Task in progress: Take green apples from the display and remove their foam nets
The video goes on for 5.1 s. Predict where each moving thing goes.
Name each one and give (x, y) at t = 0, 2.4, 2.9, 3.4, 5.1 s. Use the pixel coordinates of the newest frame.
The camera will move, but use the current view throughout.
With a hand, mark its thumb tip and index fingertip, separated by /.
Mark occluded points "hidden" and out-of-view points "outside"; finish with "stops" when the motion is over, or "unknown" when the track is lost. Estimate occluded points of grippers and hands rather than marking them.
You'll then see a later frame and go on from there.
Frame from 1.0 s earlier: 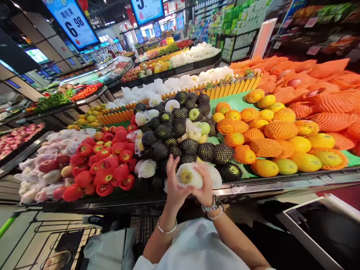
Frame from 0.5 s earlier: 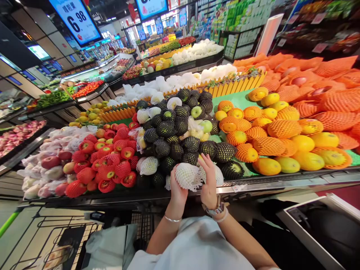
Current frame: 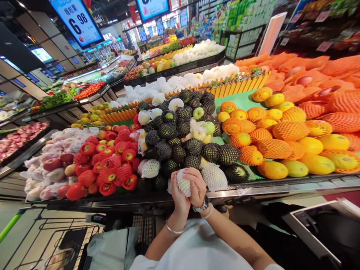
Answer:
apple in white foam net: (184, 183) (139, 129) stops
black foam net: hidden hidden hidden (82, 209) (217, 197)
right hand: (193, 182)/(183, 178) (159, 204)/(157, 204) (156, 197)/(154, 199) (154, 190)/(150, 191) (217, 197)/(217, 199)

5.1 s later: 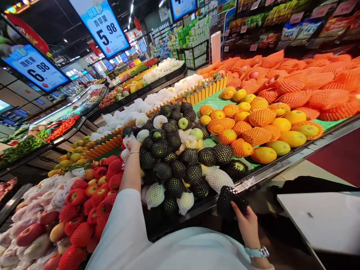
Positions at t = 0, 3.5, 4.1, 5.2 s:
green apple: hidden hidden (188, 199) (188, 212)
black foam net: (231, 202) (219, 217) (214, 217) (209, 208)
right hand: (231, 203)/(232, 204) (234, 224)/(228, 229) (210, 195)/(212, 196) (219, 212)/(220, 220)

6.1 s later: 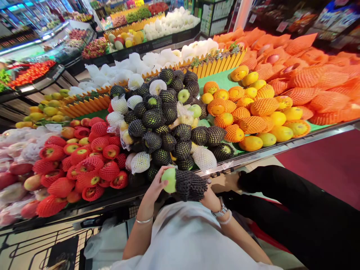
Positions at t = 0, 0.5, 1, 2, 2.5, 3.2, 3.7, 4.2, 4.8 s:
green apple: (170, 180) (177, 178) (180, 180) (188, 174) (186, 171) (196, 169) (195, 168) (189, 167) (196, 170)
black foam net: (190, 185) (185, 180) (184, 180) (191, 174) (185, 171) (194, 169) (194, 168) (188, 167) (194, 170)
left hand: (169, 181)/(172, 169) (173, 178)/(174, 168) (175, 176)/(174, 170) (178, 171)/(177, 170) (174, 168)/(174, 168) (181, 175)/(179, 174) (187, 177)/(181, 170) (181, 174)/(176, 169) (181, 175)/(176, 177)
right hand: (191, 190)/(180, 184) (187, 186)/(175, 176) (185, 184)/(176, 175) (197, 179)/(190, 177) (195, 179)/(189, 162) (194, 176)/(200, 163) (198, 169)/(196, 160) (198, 175)/(197, 165) (201, 179)/(202, 164)

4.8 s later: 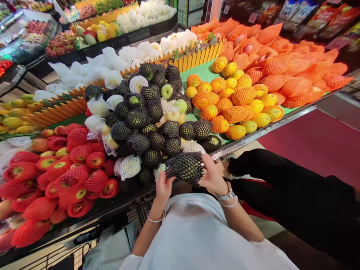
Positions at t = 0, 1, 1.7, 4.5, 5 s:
green apple: (187, 167) (176, 171) (179, 174) (184, 171) (184, 159)
black foam net: (185, 167) (176, 171) (178, 174) (183, 174) (183, 160)
left hand: (173, 175)/(169, 176) (159, 166)/(162, 158) (160, 173)/(165, 167) unknown
right hand: (194, 175)/(193, 161) (187, 195)/(189, 162) (188, 179)/(177, 176) (191, 181)/(186, 151) (183, 168)/(193, 147)

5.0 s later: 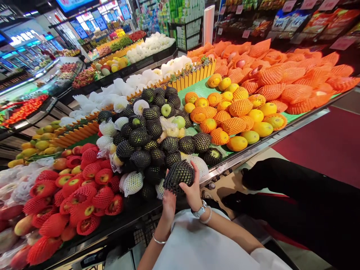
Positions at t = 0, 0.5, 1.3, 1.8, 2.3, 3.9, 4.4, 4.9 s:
green apple: (180, 175) (153, 150) (159, 146) (158, 148) (157, 149) (154, 143) stops
black foam net: (179, 177) (153, 150) (159, 146) (158, 148) (157, 149) (154, 143) stops
green apple: (179, 122) (179, 122) (179, 122) (179, 122) (179, 122) (179, 122) (180, 121) (192, 137)
black foam net: hidden hidden hidden hidden (136, 266) (191, 187) hidden hidden
left hand: (166, 192)/(175, 178) (152, 148)/(142, 143) outside/(82, 265) unknown
right hand: (180, 184)/(191, 162) (173, 176)/(180, 156) (160, 164)/(158, 147) unknown

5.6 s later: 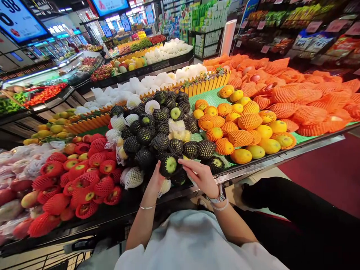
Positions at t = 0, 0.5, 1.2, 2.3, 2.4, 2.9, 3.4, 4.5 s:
green apple: (170, 165) (170, 168) (169, 176) (169, 179) (171, 180) (168, 181) (178, 185) (181, 183)
black foam net: (170, 166) (169, 169) (170, 177) (170, 179) (172, 181) (169, 183) (177, 187) (181, 184)
left hand: (161, 158)/(169, 158) (160, 162)/(169, 163) (166, 176)/(166, 173) (173, 185)/(157, 165) (179, 188)/(158, 165) (155, 175)/(163, 168) (160, 175)/(170, 165) (164, 178)/(172, 171)
right hand: (181, 168)/(173, 163) (179, 172)/(181, 157) (164, 191)/(177, 160) (186, 171)/(179, 158) (187, 171)/(179, 160) (175, 185)/(171, 174) (192, 174)/(179, 164) (198, 179)/(181, 168)

